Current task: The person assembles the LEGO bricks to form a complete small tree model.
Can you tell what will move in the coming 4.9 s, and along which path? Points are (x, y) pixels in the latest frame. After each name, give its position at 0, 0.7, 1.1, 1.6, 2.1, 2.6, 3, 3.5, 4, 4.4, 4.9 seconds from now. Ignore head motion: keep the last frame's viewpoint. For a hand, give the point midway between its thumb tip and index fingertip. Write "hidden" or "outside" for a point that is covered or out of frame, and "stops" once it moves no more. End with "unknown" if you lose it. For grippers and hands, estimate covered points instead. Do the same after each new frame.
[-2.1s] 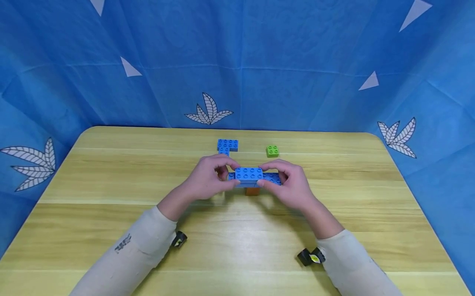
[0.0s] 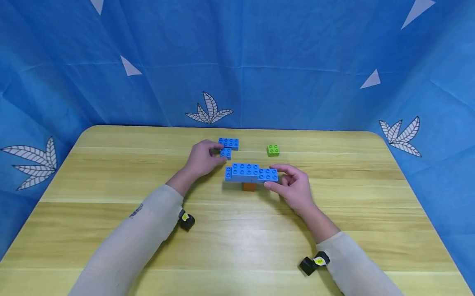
blue 2x2 LEGO brick: (226, 153) (227, 153) (237, 146) (258, 158) (266, 167) (266, 170) stops
left hand: (227, 153) (229, 153) (238, 147) (259, 157) (267, 167) (266, 171) (247, 171) (244, 173) (244, 173) (244, 173) (239, 166)

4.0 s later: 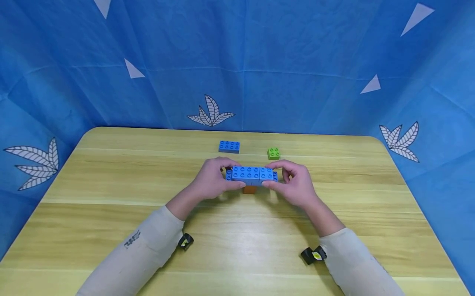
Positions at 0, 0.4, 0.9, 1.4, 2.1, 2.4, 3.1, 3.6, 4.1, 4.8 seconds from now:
blue 2x4 LEGO brick: (229, 146) (229, 146) (229, 146) (229, 146) (229, 147) (230, 149) (243, 151) (251, 159) (253, 166) (254, 168)
left hand: (245, 176) (245, 176) (240, 169) (226, 148) (226, 147) (226, 148) (237, 152) (244, 159) (246, 167) (247, 171)

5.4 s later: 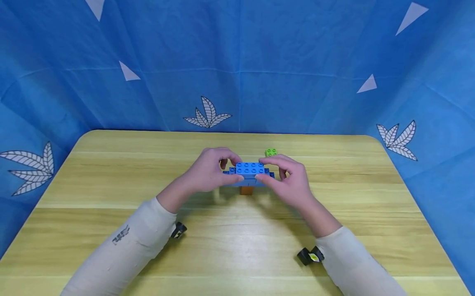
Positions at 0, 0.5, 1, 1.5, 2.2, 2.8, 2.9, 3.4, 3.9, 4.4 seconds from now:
green 2x2 LEGO brick: (271, 152) (271, 152) (271, 152) (271, 152) (271, 153) (268, 151) (267, 148) (258, 154) (252, 160) (251, 162)
right hand: (261, 170) (260, 171) (259, 171) (270, 157) (273, 152) (268, 151) (269, 150) (261, 155) (254, 162) (250, 164)

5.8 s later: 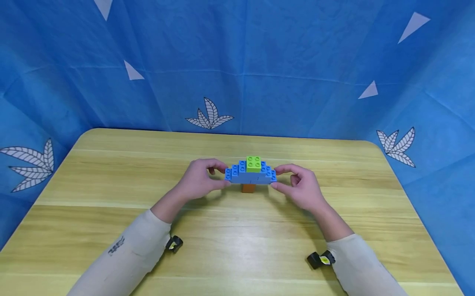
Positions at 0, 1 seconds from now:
LEGO tree base with orange trunk: (249, 183) (247, 170)
blue 2x4 LEGO brick: (244, 178) (242, 156)
blue 2x2 LEGO brick: (266, 176) (259, 157)
blue 2x4 LEGO brick: (252, 173) (247, 149)
green 2x2 LEGO brick: (254, 164) (247, 142)
left hand: (231, 176) (229, 164)
right hand: (274, 177) (269, 164)

